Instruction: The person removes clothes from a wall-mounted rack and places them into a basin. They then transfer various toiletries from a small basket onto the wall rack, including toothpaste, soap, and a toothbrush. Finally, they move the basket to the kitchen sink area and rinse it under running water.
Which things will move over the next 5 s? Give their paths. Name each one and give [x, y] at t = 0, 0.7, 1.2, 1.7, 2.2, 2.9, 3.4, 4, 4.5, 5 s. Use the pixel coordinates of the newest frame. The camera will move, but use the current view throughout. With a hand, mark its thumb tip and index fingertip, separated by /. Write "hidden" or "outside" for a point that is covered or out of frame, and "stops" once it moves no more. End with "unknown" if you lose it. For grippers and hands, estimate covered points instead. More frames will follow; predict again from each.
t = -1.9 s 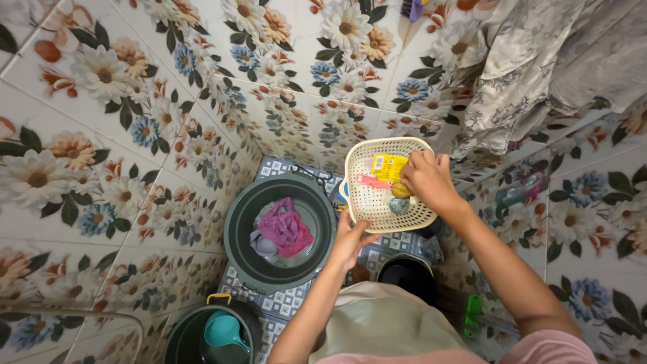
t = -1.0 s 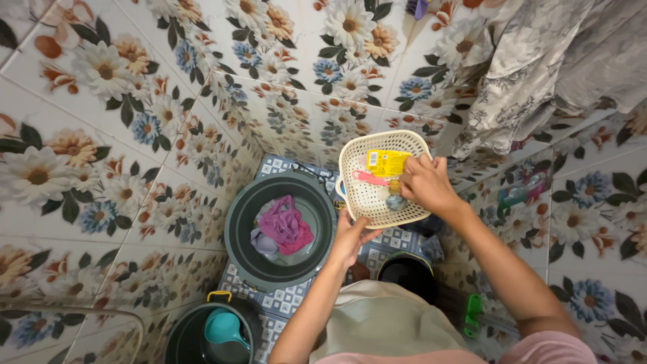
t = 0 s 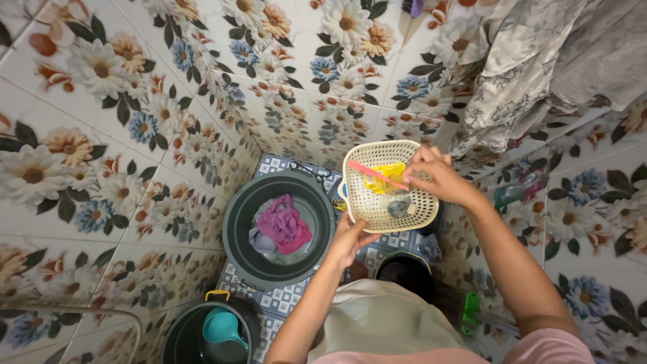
cream perforated plastic basket: [390, 186] [393, 191] [377, 184] [374, 185] [374, 185] [344, 220] [335, 246] [344, 252] [316, 226] [316, 226]
gray square plastic tub: hidden hidden hidden hidden hidden [380, 211] [380, 211] [380, 211] [380, 211] [347, 210]
yellow sachet with barcode: [385, 178] [391, 183] [375, 176] [377, 171] [379, 174] [347, 209] [337, 234] [344, 243] [313, 220] [314, 222]
pink plastic razor: [375, 174] [370, 182] [355, 177] [356, 169] [358, 173] [329, 212] [320, 242] [332, 248] [307, 229] [309, 230]
yellow-brown soap piece: [382, 197] [371, 211] [358, 204] [356, 197] [356, 200] [333, 238] [328, 265] [339, 267] [319, 238] [320, 237]
gray-blue soap piece: [398, 208] [402, 215] [387, 205] [385, 200] [385, 205] [359, 236] [352, 257] [358, 261] [328, 226] [328, 225]
left hand: [366, 221]/[361, 208] [367, 223]/[366, 212] [355, 219]/[347, 208] [347, 209]/[345, 202] [343, 211]/[341, 206] [321, 251]/[316, 245] [318, 280]/[310, 274] [333, 278]/[328, 274] [320, 248]/[310, 246] [322, 244]/[312, 243]
right hand: [406, 184]/[405, 180] [402, 181]/[398, 175] [420, 184]/[413, 175] [419, 193]/[418, 175] [415, 207]/[436, 176] [455, 274]/[473, 251] [450, 276]/[452, 260] [403, 260]/[397, 251] [356, 222]/[355, 222] [357, 198]/[358, 203]

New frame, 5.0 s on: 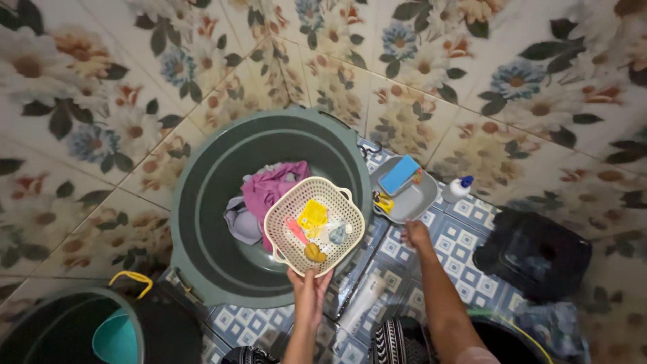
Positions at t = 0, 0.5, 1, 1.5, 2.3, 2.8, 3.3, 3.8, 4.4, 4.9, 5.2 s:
cream perforated plastic basket: [314, 226] [359, 220] [420, 213] [444, 228] [558, 255] stops
gray square plastic tub: [404, 190] [445, 243] [455, 255] [456, 249] [456, 249] [446, 243] [443, 240] [427, 248] [412, 263] stops
yellow sachet with barcode: [312, 217] [358, 208] [420, 207] [444, 222] [554, 256] stops
pink plastic razor: [297, 231] [337, 221] [398, 209] [426, 217] [542, 239] stops
yellow-brown soap piece: [314, 253] [351, 248] [399, 235] [416, 238] [521, 245] stops
gray-blue soap piece: [338, 235] [380, 234] [429, 236] [442, 251] [532, 271] stops
blue scrub brush: [398, 175] [418, 234] hidden hidden [426, 243] [426, 243] [424, 248] [446, 225] [452, 229] [447, 232] [450, 225]
small clear plastic container: hidden hidden hidden hidden [453, 246] [448, 250] [444, 244] [463, 234] [469, 234] [450, 239] [450, 239]
yellow sachet with woman's portrait: [383, 202] [424, 268] [429, 278] [432, 276] [432, 276] [427, 276] [438, 277] [421, 280] [402, 299] [400, 297] [399, 294]
green and orange sachet: hidden hidden hidden hidden hidden hidden [429, 231] [414, 243] [405, 265] stops
left hand: [314, 269]/[299, 260] [346, 268]/[331, 254] [389, 248]/[383, 235] [407, 244]/[402, 237] [411, 286]/[401, 270] [414, 278]/[413, 276] [424, 279]/[414, 273] [409, 279]/[402, 277] [385, 291]/[376, 283] [379, 291]/[374, 284] [377, 292]/[373, 290]
right hand: [404, 214]/[401, 223] [455, 258]/[462, 269] [468, 265]/[474, 257] [477, 258]/[482, 245] [472, 254]/[473, 240] [430, 260]/[441, 260] [444, 255]/[453, 253] [466, 239]/[465, 240] [471, 238]/[472, 242] [448, 232]/[462, 217] [444, 230]/[463, 217]

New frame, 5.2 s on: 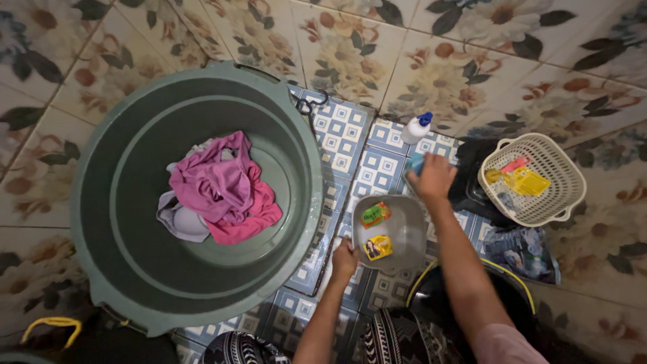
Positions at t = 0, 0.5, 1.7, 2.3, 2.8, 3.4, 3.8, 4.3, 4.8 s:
gray square plastic tub: [389, 232] [389, 231] [386, 221] [385, 221] [383, 224] [388, 206] [391, 199] [404, 199] [401, 202]
yellow sachet with barcode: [528, 182] [528, 182] [528, 182] [528, 182] [528, 182] [528, 182] [528, 182] [528, 182] [512, 182]
blue scrub brush: [416, 165] [440, 152] [380, 139] stops
small clear plastic container: [418, 180] [418, 180] [418, 180] [415, 172] [419, 182] [394, 205] [392, 206] [389, 207] [387, 207]
yellow sachet with woman's portrait: [378, 247] [379, 246] [374, 243] [378, 243] [374, 245] [375, 219] [386, 217] [398, 216] [410, 215]
green and orange sachet: [375, 213] [375, 220] [369, 217] [368, 221] [365, 222] [371, 198] [373, 198] stops
left hand: [356, 248]/[352, 247] [356, 248]/[352, 247] [350, 246]/[346, 244] [354, 253]/[349, 252] [351, 250]/[347, 250] [370, 225]/[365, 217] [377, 232]/[381, 218] [386, 233]/[389, 221] [362, 231]/[360, 230]
right hand: [411, 172]/[428, 154] [445, 156]/[473, 134] [433, 162]/[439, 159] [419, 181]/[418, 179] [429, 181]/[433, 186] [404, 210]/[407, 211] [387, 211]/[386, 212] [390, 215]/[392, 211] [509, 183]/[512, 177]

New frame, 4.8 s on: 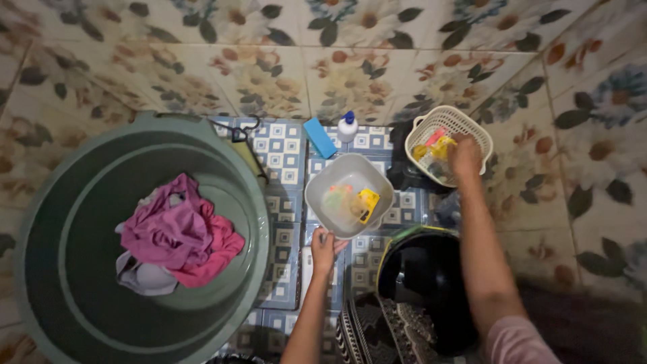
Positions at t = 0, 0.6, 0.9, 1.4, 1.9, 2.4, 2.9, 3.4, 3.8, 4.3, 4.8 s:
cream perforated plastic basket: [448, 145] [448, 145] [448, 145] [423, 167] [349, 206] [345, 213] [347, 214] [342, 217] [347, 218] [337, 212] [343, 209]
gray square plastic tub: [350, 196] [369, 196] [377, 195] [350, 220] [347, 251] stops
yellow sachet with barcode: [443, 148] [467, 149] [398, 172] [355, 228] hidden hidden hidden hidden hidden [357, 231] [357, 231]
pink plastic razor: [436, 136] [436, 136] [436, 136] [413, 157] [337, 188] [333, 196] [335, 208] [339, 211] [347, 222] [370, 210] [358, 214]
yellow-brown soap piece: [420, 152] [420, 152] [411, 160] [397, 174] [324, 208] [320, 210] [324, 208] [328, 215] [338, 222] [360, 203] [346, 213]
gray-blue soap piece: [438, 170] [438, 170] [438, 170] [418, 189] [344, 225] [341, 229] [338, 226] [333, 228] [334, 234] hidden hidden
small clear plastic container: [343, 204] [355, 208] [360, 208] [338, 227] hidden hidden hidden hidden hidden hidden hidden
yellow sachet with woman's portrait: [367, 204] [377, 211] [382, 211] [349, 195] hidden hidden hidden hidden hidden hidden hidden
green and orange sachet: [337, 197] [350, 201] [355, 200] [330, 216] hidden hidden hidden hidden hidden hidden hidden
left hand: [332, 232]/[330, 232] [342, 232]/[341, 234] [346, 232]/[343, 234] [327, 244]/[323, 246] [331, 224]/[314, 213] [326, 225]/[310, 210] [326, 221]/[310, 206] [324, 224]/[306, 205] [327, 229]/[312, 206] [320, 226]/[310, 203] [322, 222]/[313, 200]
right hand: [449, 146]/[450, 140] [480, 145]/[484, 144] [456, 153]/[459, 147] [460, 155]/[465, 154] [390, 181]/[392, 178] [354, 194]/[344, 185] [352, 196]/[350, 190] [363, 201]/[359, 198] [367, 215]/[360, 213] [376, 206]/[378, 202] [370, 211]/[368, 206]

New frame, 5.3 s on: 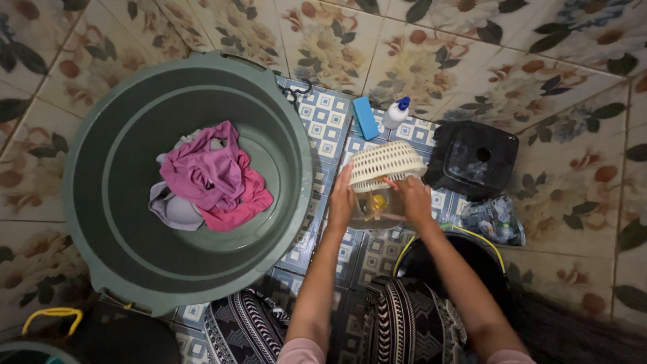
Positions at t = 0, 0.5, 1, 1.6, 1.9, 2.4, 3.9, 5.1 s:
cream perforated plastic basket: [386, 166] [359, 153] [425, 168] [502, 169] [502, 169] [502, 169] hidden hidden
gray square plastic tub: [377, 203] [377, 203] [377, 203] [380, 205] [380, 201] [391, 201] hidden hidden
yellow sachet with barcode: [378, 202] [378, 202] [379, 206] [380, 210] [383, 208] [407, 197] hidden outside
pink plastic razor: [391, 184] [400, 202] [402, 203] [404, 204] [407, 197] [377, 164] outside outside
yellow-brown soap piece: [382, 189] [387, 198] [389, 201] [391, 205] [393, 202] [408, 168] outside outside
small clear plastic container: hidden hidden hidden [360, 208] [362, 205] [375, 194] outside outside
yellow sachet with woman's portrait: hidden [381, 180] [381, 180] [386, 182] [388, 179] [405, 147] hidden outside
green and orange sachet: hidden hidden [354, 189] [359, 194] [362, 195] [369, 182] outside outside
left hand: [347, 185]/[349, 162] [336, 182]/[321, 162] [373, 200]/[368, 190] [349, 229]/[338, 218] [360, 215]/[352, 207] [359, 217]/[353, 205] outside outside
right hand: [398, 191]/[395, 185] [407, 206]/[408, 200] [445, 188]/[448, 181] [482, 191]/[473, 187] [441, 202]/[445, 191] [434, 211]/[442, 201] outside outside

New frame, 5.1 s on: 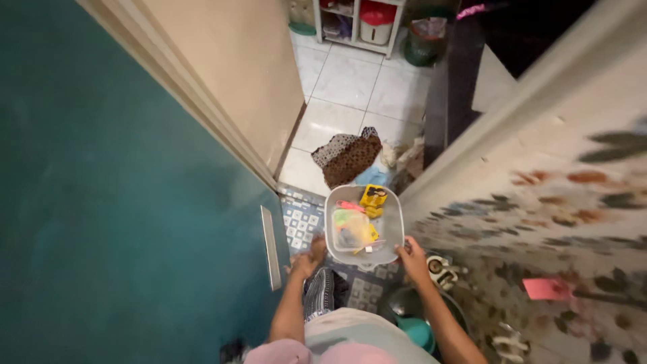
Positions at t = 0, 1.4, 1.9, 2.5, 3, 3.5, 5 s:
gray square plastic tub: [364, 224] [357, 237] [354, 247] [364, 246] [358, 245] [366, 232] [371, 233]
yellow sachet with barcode: [371, 233] hidden hidden [371, 270] [363, 265] [371, 252] [372, 250]
pink plastic razor: [351, 206] hidden hidden [361, 223] [419, 254] hidden hidden
yellow-brown soap piece: [373, 211] hidden hidden hidden [392, 248] [436, 276] hidden
gray-blue soap piece: hidden hidden hidden hidden [340, 256] [347, 243] [351, 239]
small clear plastic container: [351, 230] [340, 246] [342, 255] [351, 253] [345, 248] [353, 236] [356, 235]
yellow sachet with woman's portrait: [374, 196] [372, 208] [374, 219] [379, 223] [383, 226] [390, 214] [398, 216]
green and orange sachet: [343, 217] [332, 227] [332, 239] [345, 233] [347, 233] [354, 221] [359, 219]
left hand: [321, 254]/[316, 245] [317, 253]/[315, 227] [314, 255]/[316, 228] [321, 242]/[329, 220] [315, 241]/[324, 221] [325, 230]/[332, 209] [328, 229]/[337, 206]
right hand: [395, 245]/[395, 239] [338, 224]/[341, 217] [343, 216]/[345, 216] [357, 226]/[369, 227] [425, 261]/[434, 260] [428, 289]/[429, 280] [378, 261]/[379, 260]

